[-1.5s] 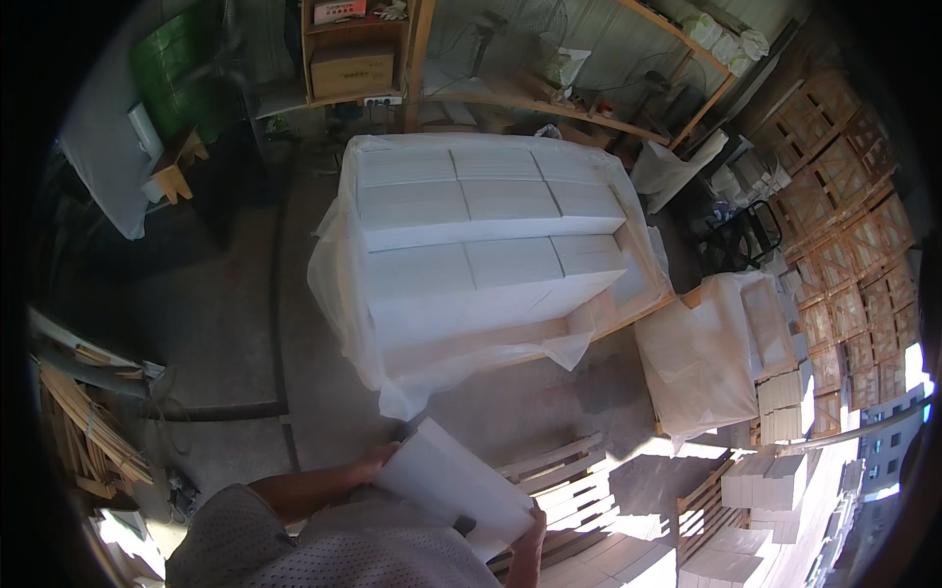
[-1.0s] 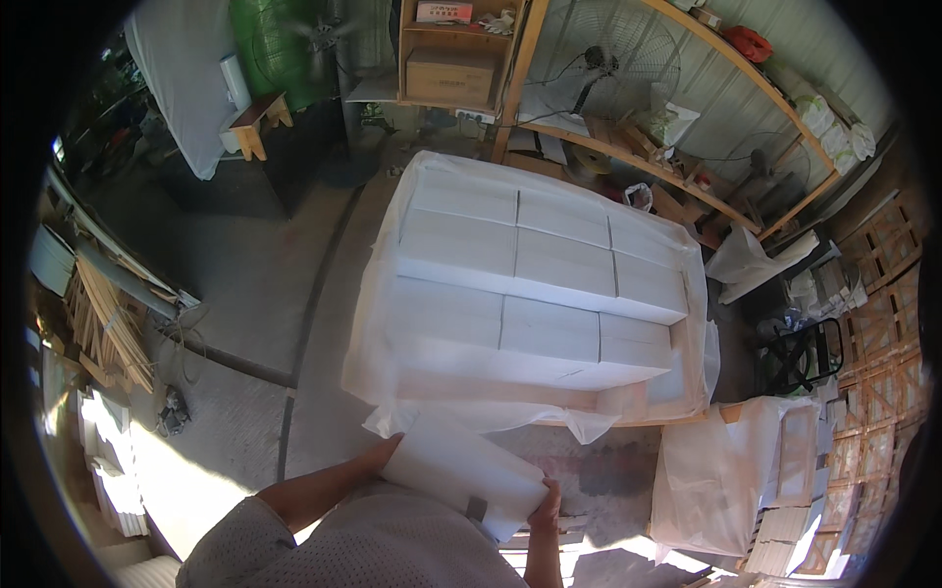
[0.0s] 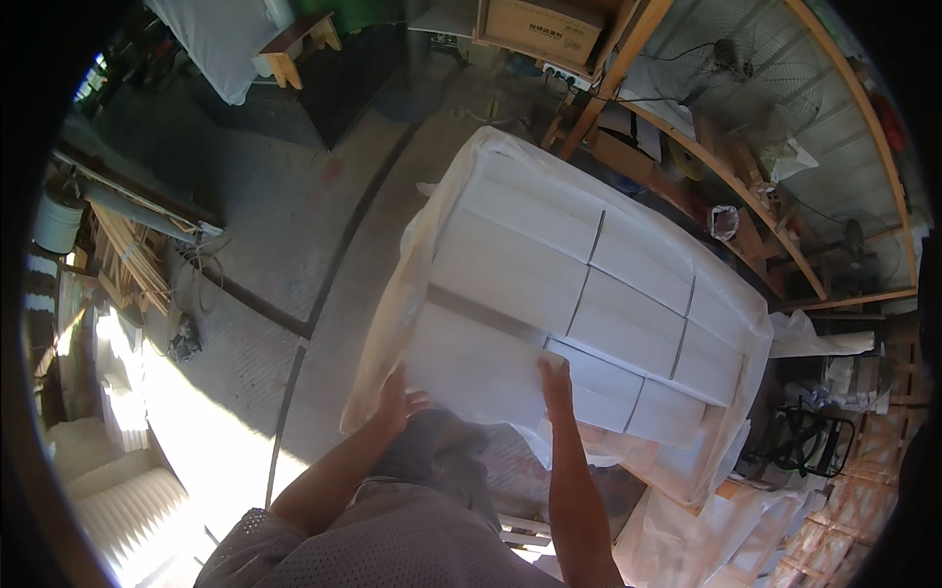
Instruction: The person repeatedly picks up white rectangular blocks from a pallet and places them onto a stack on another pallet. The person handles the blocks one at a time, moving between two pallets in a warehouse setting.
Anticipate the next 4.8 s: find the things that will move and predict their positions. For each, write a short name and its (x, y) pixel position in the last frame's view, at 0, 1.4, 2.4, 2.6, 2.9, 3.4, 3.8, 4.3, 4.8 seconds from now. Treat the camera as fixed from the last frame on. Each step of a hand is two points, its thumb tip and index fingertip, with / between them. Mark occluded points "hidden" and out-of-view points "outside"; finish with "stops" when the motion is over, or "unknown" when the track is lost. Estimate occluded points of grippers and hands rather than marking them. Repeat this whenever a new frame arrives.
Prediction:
white rectangular box: (474, 365) (469, 355) (480, 347) stops
left hand: (401, 364)/(409, 370) (397, 347)/(411, 348) (493, 343)/(488, 311) (491, 342)/(487, 310) (492, 339)/(489, 309) (502, 317)/(497, 287) (507, 295)/(497, 270) (517, 337)/(512, 308) (358, 448)/(363, 428)
right hand: (543, 360)/(555, 358) (507, 395)/(520, 380) (506, 497)/(501, 498) (502, 499)/(496, 499) (500, 480)/(496, 474) (412, 516)/(415, 515) (352, 529)/(341, 518) (316, 526)/(311, 515) (289, 546)/(288, 537)

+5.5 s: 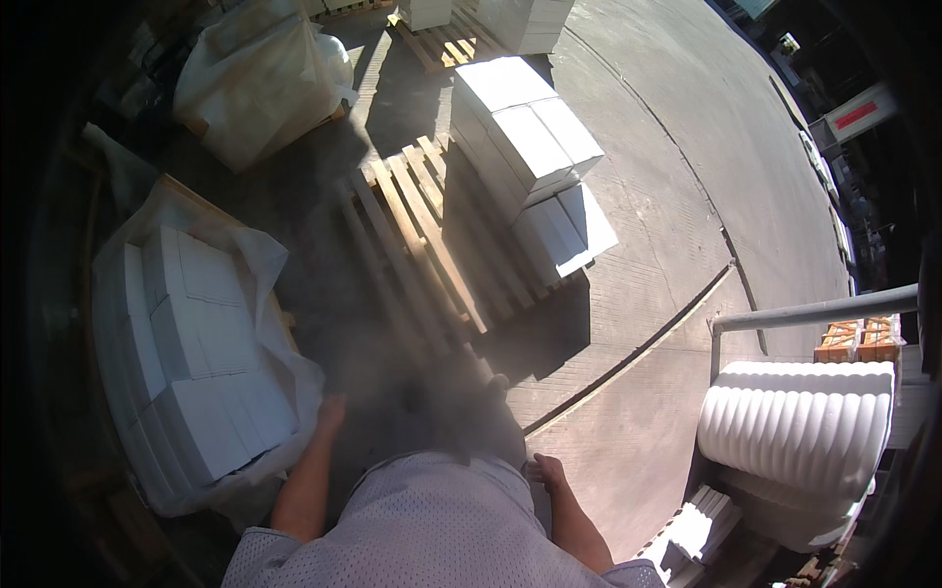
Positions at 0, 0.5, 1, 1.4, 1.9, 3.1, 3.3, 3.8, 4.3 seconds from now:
white rectangular box: (553, 235) (553, 235) (553, 235) (553, 235) (553, 235) (543, 246) (544, 247) (558, 316) (569, 290)
left hand: (341, 393)/(342, 401) (395, 407)/(392, 415) (440, 366)/(434, 373) (516, 317)/(511, 323) (536, 279)/(538, 289) (524, 238)/(526, 242) (527, 240)/(528, 244) (524, 335)/(530, 336) (542, 304)/(548, 303)
right hand: (532, 456)/(533, 458) (600, 410)/(595, 414) (606, 344)/(598, 349) (602, 313)/(600, 317) (576, 258)/(586, 250) (564, 238)/(556, 242) (563, 235)/(553, 240) (565, 293)/(558, 300) (585, 277)/(577, 278)

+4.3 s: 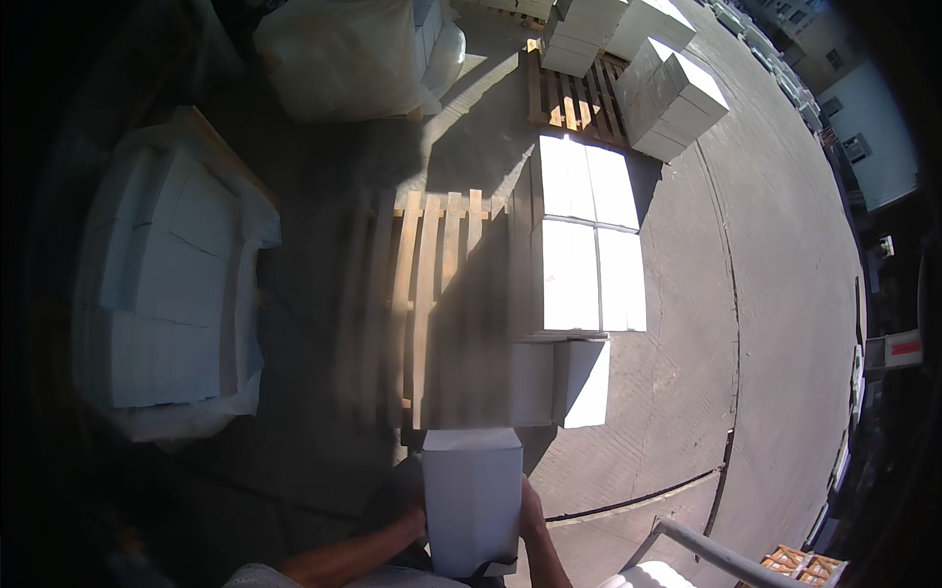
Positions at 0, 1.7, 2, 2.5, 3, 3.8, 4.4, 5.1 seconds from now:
white rectangular box: (473, 497) (136, 360) (154, 311) (159, 291) (151, 271) (135, 266) (141, 267) (145, 272)
left hand: (442, 485)/(454, 483) (149, 367)/(150, 351) (169, 322)/(170, 316) (166, 317)/(170, 306) (166, 304)/(170, 291) (150, 264)/(150, 274) (149, 292)/(150, 303) (145, 293)/(152, 298)
right hand: (510, 484)/(506, 475) (146, 351)/(156, 313) (156, 294)/(164, 272) (160, 271)/(161, 252) (135, 263)/(141, 256) (133, 249)/(132, 247) (141, 230)/(144, 240) (150, 239)/(154, 241)

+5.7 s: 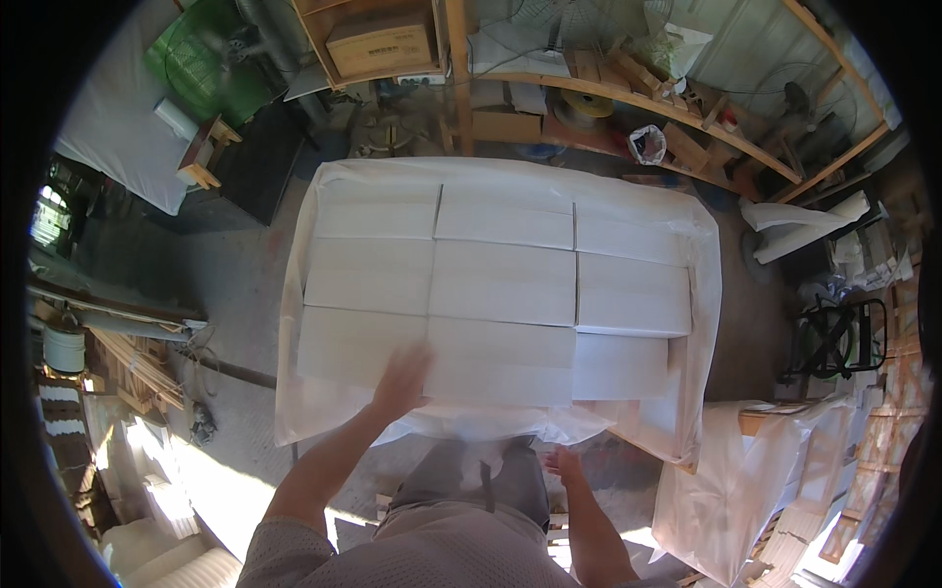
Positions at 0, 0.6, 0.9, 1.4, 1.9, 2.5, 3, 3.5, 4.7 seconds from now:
left hand: (429, 402)/(430, 359) (432, 398)/(436, 353) (430, 394)/(434, 350) (424, 381)/(429, 336) (416, 351)/(435, 313) (430, 351)/(447, 316) (441, 346)/(457, 318) (370, 459)/(383, 443) (348, 511)/(351, 498)
right hand: (558, 444)/(549, 450) (524, 458)/(519, 460) (517, 478)/(513, 476) (498, 510)/(500, 509) (452, 539)/(451, 540) (370, 528)/(369, 526) (324, 526)/(323, 527) (293, 544)/(294, 537) (262, 494)/(262, 490)

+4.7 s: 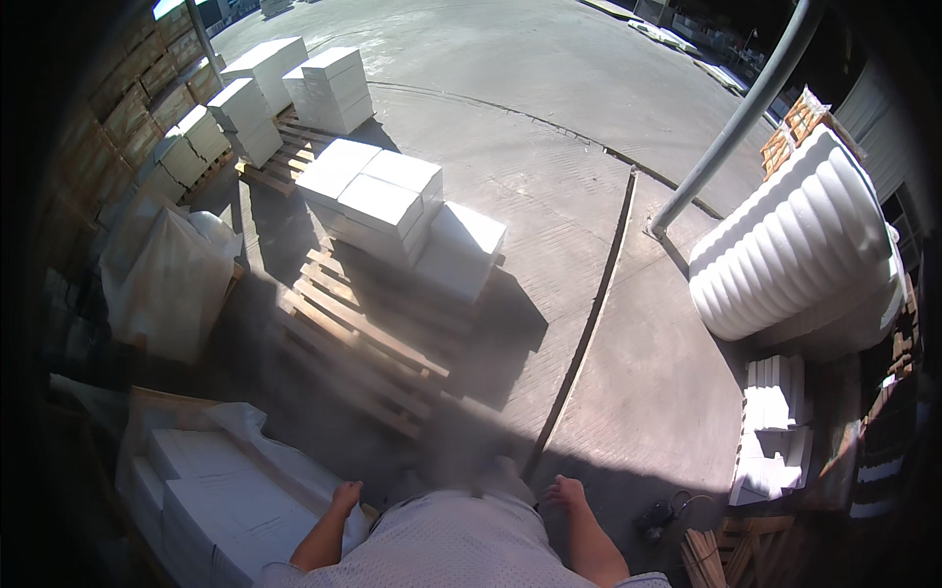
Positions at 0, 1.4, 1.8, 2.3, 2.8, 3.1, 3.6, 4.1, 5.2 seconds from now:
white rectangular box: (453, 275) (453, 275) (453, 275) (452, 276) (451, 279) (448, 288) (449, 288) (449, 293) (465, 324)
left hand: (360, 482)/(358, 489) (437, 317)/(433, 324) (428, 272)/(418, 276) (412, 281)/(415, 286) (414, 280)/(413, 282) (414, 281)/(411, 284) (439, 265)/(431, 263) (439, 265)/(429, 268) (428, 329)/(436, 326)
right hand: (551, 482)/(550, 486) (535, 298)/(533, 313) (507, 278)/(504, 288) (482, 268)/(478, 273) (491, 278)/(485, 281) (484, 297)/(477, 298) (484, 307)/(475, 308) (486, 312)/(478, 313) (507, 313)/(505, 320)

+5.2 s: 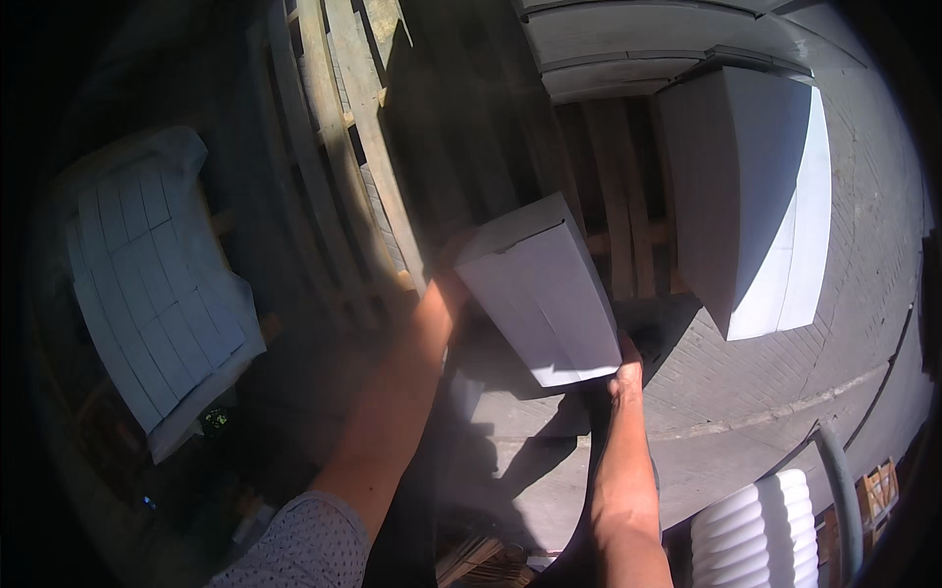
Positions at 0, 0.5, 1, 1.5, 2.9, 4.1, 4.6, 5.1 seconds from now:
white rectangular box: (542, 294) (549, 316) (475, 494) outside (104, 454) (60, 276) (61, 253) (70, 238)
left hand: (472, 235)/(493, 239) (456, 256)/(485, 251) (408, 398)/(423, 403) (234, 562)/(235, 568) unknown
right hand: (624, 332)/(612, 328) (618, 320)/(609, 316) (599, 470)/(597, 461) outside (103, 463)/(86, 420) unknown

